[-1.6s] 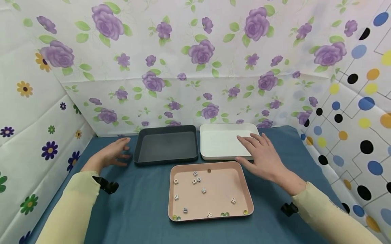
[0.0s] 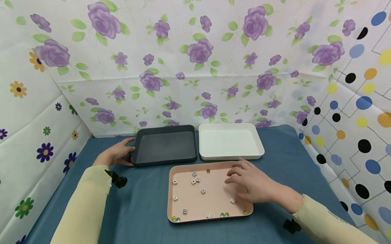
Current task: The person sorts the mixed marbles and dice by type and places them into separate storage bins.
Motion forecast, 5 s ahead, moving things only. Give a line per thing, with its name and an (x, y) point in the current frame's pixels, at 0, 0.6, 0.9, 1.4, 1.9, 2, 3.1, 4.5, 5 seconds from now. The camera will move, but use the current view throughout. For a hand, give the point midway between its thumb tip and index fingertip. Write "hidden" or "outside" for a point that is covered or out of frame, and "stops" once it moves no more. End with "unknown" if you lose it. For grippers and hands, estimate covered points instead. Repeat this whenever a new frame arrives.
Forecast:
small white die: (233, 201) (233, 201) (233, 201) (232, 200) (232, 200) (232, 200) (232, 193) (252, 138) (251, 138)
right hand: (227, 185) (227, 193) (229, 197) (229, 197) (229, 199) (229, 199) (229, 191) (250, 139) (249, 138)

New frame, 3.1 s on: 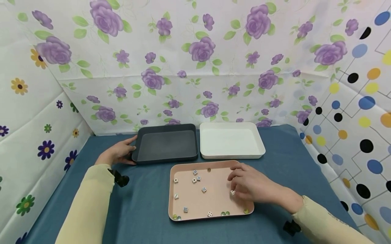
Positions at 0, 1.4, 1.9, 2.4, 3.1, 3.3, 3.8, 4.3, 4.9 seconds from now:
small white die: (233, 192) (253, 137) (252, 137) (248, 143) stops
right hand: (230, 190) (251, 139) (250, 138) (246, 142) (245, 140) (245, 139) (245, 133) (243, 133) (241, 136)

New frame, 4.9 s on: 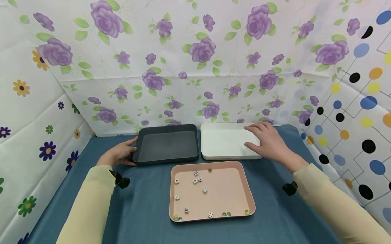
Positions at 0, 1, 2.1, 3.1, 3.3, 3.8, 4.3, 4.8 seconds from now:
right hand: (241, 136) (226, 151) (207, 174) (203, 185) (203, 185) (203, 187) (202, 188) (207, 182)

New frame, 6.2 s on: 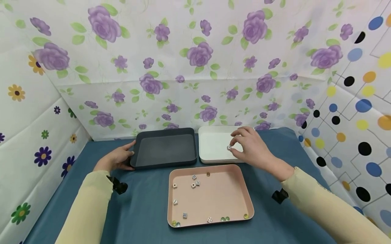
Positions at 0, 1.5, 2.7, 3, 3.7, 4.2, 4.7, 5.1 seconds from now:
small white die: (229, 148) (240, 135) (236, 148) stops
right hand: (228, 148) (238, 136) (235, 143) (236, 136) (235, 129) (226, 135) (212, 156) (208, 168)

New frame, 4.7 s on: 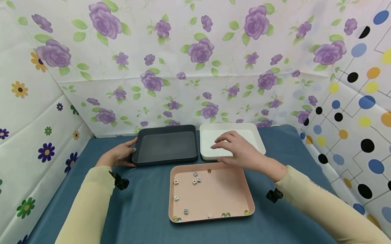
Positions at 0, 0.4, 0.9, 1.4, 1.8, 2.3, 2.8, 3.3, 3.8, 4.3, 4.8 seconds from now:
small white die: (210, 216) (210, 216) (210, 216) (210, 216) (210, 216) (210, 216) (210, 215) (208, 202) (207, 182) (209, 168) (213, 153)
right hand: (213, 153) (209, 165) (207, 191) (207, 206) (207, 210) (207, 212) (206, 212) (207, 199) (207, 180) (208, 166) (213, 151)

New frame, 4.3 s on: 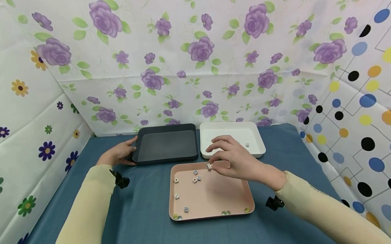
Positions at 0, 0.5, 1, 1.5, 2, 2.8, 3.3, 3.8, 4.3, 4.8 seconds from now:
small white die: (210, 166) (213, 151) (221, 134) (229, 133) (232, 143) (231, 147) stops
right hand: (208, 164) (213, 150) (221, 134) (227, 134) (230, 142) (228, 147) (229, 143) (230, 141) (231, 137) (235, 134)

